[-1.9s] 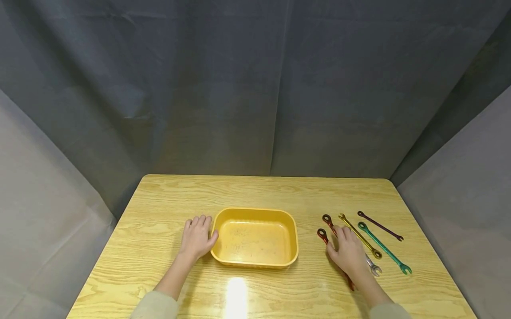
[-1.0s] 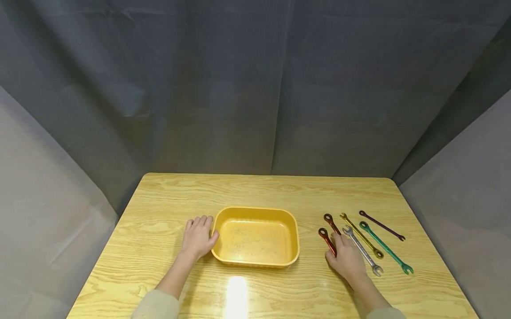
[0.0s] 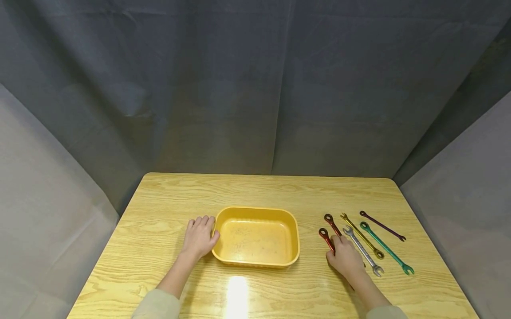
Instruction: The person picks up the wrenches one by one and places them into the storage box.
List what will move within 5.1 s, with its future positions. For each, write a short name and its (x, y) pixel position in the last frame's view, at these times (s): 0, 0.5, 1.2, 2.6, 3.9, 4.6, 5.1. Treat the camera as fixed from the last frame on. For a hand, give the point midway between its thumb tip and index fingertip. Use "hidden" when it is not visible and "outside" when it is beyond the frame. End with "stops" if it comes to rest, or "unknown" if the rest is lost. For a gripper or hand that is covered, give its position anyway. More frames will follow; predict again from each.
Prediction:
red combination wrench: (339, 261) (339, 260) (339, 260) (337, 253) (322, 242) (307, 242) (299, 241)
right hand: (336, 242) (336, 242) (337, 244) (330, 239) (316, 230) (300, 229) (292, 231)

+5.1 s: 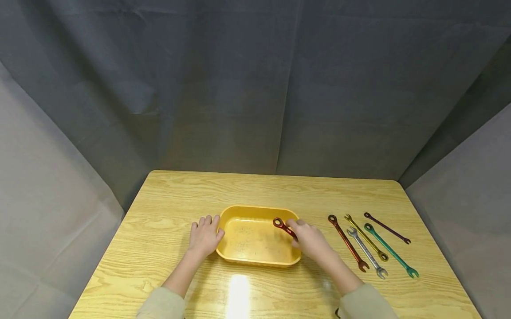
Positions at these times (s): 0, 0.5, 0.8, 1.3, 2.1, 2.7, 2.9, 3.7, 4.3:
red combination wrench: (303, 241) (294, 242) (290, 241) (284, 241) (275, 241) (270, 242) (269, 243) (266, 249) (264, 252)
right hand: (296, 231) (289, 233) (284, 234) (279, 234) (271, 237) (266, 238) (264, 239) (261, 246) (259, 249)

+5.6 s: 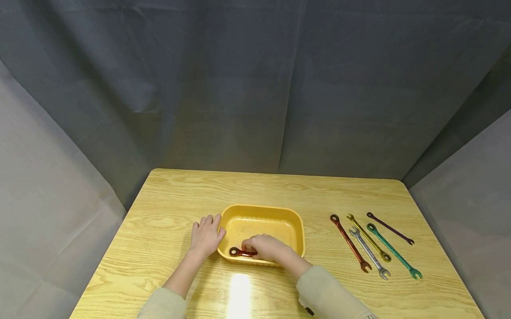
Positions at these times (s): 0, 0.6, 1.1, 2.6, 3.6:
right hand: (255, 253) (256, 253) (257, 253) (274, 224) (306, 212)

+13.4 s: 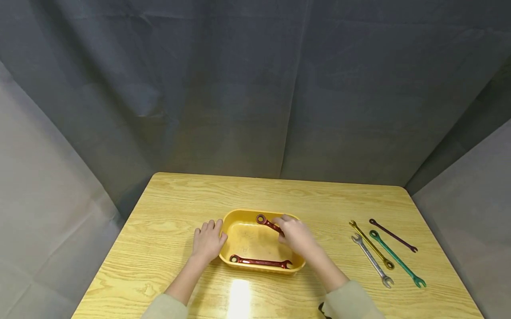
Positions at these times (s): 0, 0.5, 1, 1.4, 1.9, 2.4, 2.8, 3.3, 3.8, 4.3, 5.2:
copper-red combination wrench: (288, 235) (281, 235) (276, 238) (273, 240) (271, 244) (271, 248) (271, 249) (271, 252) stops
right hand: (283, 227) (276, 228) (272, 231) (270, 233) (267, 238) (266, 241) (266, 243) (267, 246) (265, 249) stops

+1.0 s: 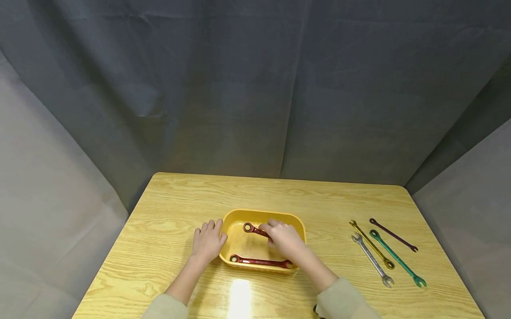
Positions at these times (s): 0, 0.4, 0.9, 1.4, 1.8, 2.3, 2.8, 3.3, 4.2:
copper-red combination wrench: (276, 237) (273, 240) (271, 244) (271, 247) (271, 249) (271, 252) stops
right hand: (272, 231) (270, 233) (267, 238) (266, 241) (266, 243) (267, 246) (266, 249) stops

